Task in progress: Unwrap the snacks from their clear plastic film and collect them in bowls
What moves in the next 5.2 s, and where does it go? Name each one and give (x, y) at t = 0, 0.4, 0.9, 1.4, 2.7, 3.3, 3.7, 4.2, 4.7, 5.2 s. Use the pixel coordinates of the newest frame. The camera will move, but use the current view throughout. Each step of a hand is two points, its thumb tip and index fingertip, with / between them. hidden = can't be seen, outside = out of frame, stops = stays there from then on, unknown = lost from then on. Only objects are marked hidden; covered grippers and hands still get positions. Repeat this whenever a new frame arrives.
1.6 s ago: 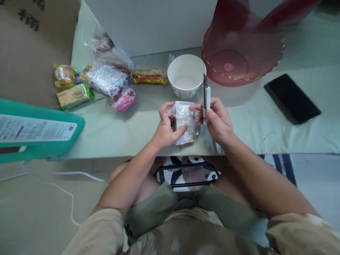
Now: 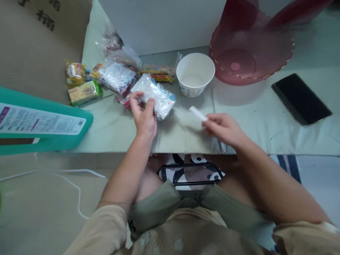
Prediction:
white utility knife: (204, 118) (222, 107) (238, 101) stops
blue and white snack packets: (154, 96) (171, 110) (184, 116) (186, 117) (269, 37) (234, 58) stops
clear plastic film: (155, 97) (176, 112) (185, 116) (174, 113) (188, 122) (184, 119) (181, 126) (189, 122) (184, 125) (184, 123)
left hand: (154, 97)/(144, 92) (169, 107)/(145, 90) (169, 114)/(164, 103) (157, 99)/(162, 107) (167, 124)/(163, 114) (160, 122)/(158, 117) (155, 120)/(152, 113) (150, 102)/(147, 101) (149, 109)/(143, 111) (154, 110)/(152, 109)
right hand: (202, 121)/(205, 129) (225, 113)/(220, 110) (205, 125)/(198, 120) (199, 130)/(196, 132) (233, 73)/(269, 10) (206, 116)/(219, 94) (203, 104)/(204, 103) (224, 95)/(228, 95) (222, 105)/(230, 105) (219, 113)/(219, 110)

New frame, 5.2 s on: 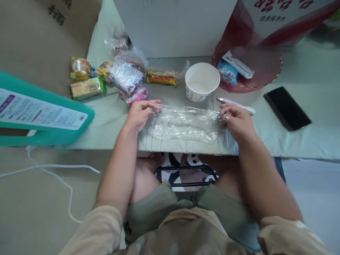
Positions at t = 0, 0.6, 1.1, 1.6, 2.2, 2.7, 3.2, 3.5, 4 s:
clear plastic film: (187, 123) (183, 121) (180, 121) (183, 121) (183, 121) (183, 122) (187, 123) (186, 129) (186, 147)
left hand: (159, 109)/(157, 109) (162, 108)/(157, 99) (160, 108)/(155, 98) (161, 109)/(157, 100) (161, 109)/(157, 101) (162, 108)/(157, 101) (158, 104)/(157, 101) (167, 115)/(163, 100) (173, 116)/(169, 102)
right hand: (219, 116)/(219, 113) (193, 127)/(189, 121) (196, 125)/(194, 127) (192, 122)/(190, 120) (193, 120)/(191, 119) (198, 118)/(195, 121) (191, 137)/(189, 136) (202, 134)/(198, 131) (189, 143)/(189, 138)

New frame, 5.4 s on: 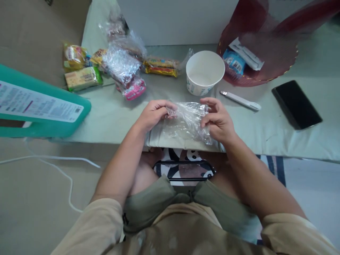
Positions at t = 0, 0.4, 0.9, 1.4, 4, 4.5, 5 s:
clear plastic film: (186, 122) (185, 114) (190, 118) (189, 117) (203, 75) stops
left hand: (171, 111)/(176, 110) (176, 112)/(173, 106) (181, 116)/(181, 110) (176, 109)/(175, 109) unknown
right hand: (199, 121)/(199, 128) (203, 117)/(207, 102) (197, 115)/(202, 114) (202, 113)/(204, 114) unknown

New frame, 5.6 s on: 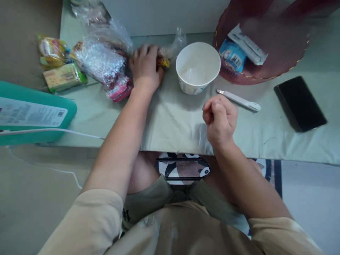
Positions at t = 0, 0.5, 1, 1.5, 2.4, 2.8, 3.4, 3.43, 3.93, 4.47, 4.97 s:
white utility knife: (239, 100) (239, 100) (239, 100) (239, 100) (239, 100) (239, 100) (239, 100) (239, 100) (234, 97) (220, 105) (204, 117)
yellow snack packets: (159, 61) (122, 4) (167, 77) (198, 128) (172, 115) (184, 121) (185, 128) (185, 127) (165, 108) (174, 112) (182, 117)
clear plastic film: (166, 52) (175, 67) (187, 89) (206, 124) (174, 106) (188, 115) (188, 128) (187, 128) (169, 108) (177, 109) (184, 117)
left hand: (163, 67)/(153, 49) outside unknown
right hand: (216, 97)/(202, 112) (218, 104)/(204, 110) (232, 136)/(243, 91) (199, 143)/(200, 128) (170, 138)/(178, 136) (194, 127)/(199, 109) (189, 125)/(184, 119) (188, 126)/(182, 121) (228, 108)/(231, 96) (209, 109)/(203, 100) (193, 113)/(191, 110)

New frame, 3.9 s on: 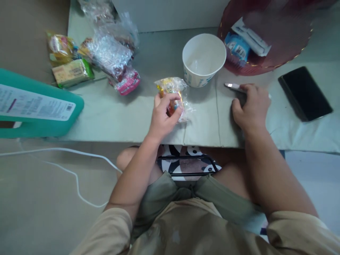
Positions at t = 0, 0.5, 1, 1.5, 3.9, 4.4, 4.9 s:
white utility knife: (239, 88) (230, 88) (212, 101) (201, 114) (218, 105) stops
yellow snack packets: (173, 97) (181, 100) (190, 105) (182, 96) (177, 96) (177, 93) (184, 96)
clear plastic film: (176, 98) (183, 98) (192, 106) (184, 95) (180, 98) (180, 95) (186, 95)
left hand: (184, 109)/(181, 100) (194, 116)/(187, 101) (199, 114)/(193, 98) (195, 111)/(186, 93) (189, 101)/(169, 82) (185, 96)/(171, 81) (184, 98)/(170, 76)
right hand: (233, 99)/(236, 87) (217, 94)/(210, 87) (201, 99)/(198, 98) (196, 94)/(194, 121) unknown

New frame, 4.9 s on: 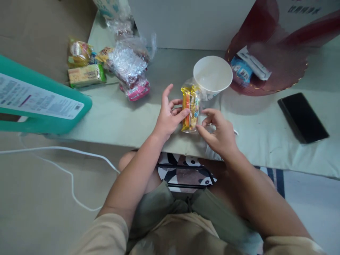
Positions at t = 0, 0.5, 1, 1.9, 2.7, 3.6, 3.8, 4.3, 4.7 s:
yellow snack packets: (191, 108) (194, 113) (186, 112) (196, 118) (283, 35) (266, 66) stops
clear plastic film: (192, 107) (200, 115) (195, 131) (184, 132) (168, 115) (192, 131) (192, 122) (200, 115) (200, 126)
left hand: (191, 110)/(179, 89) (195, 112)/(191, 107) (179, 98)/(189, 105) (183, 103)/(184, 111) (152, 78)/(161, 101) (187, 109)/(182, 108) (177, 98)/(176, 100) (163, 104)/(160, 108) (167, 107)/(162, 107)
right hand: (198, 124)/(200, 115) (195, 124)/(208, 110) (226, 111)/(237, 104) (193, 123)/(192, 114) (261, 71)/(312, 3) (217, 115)/(215, 116) (230, 112)/(227, 112) (248, 111)/(255, 120) (251, 120)/(249, 116)

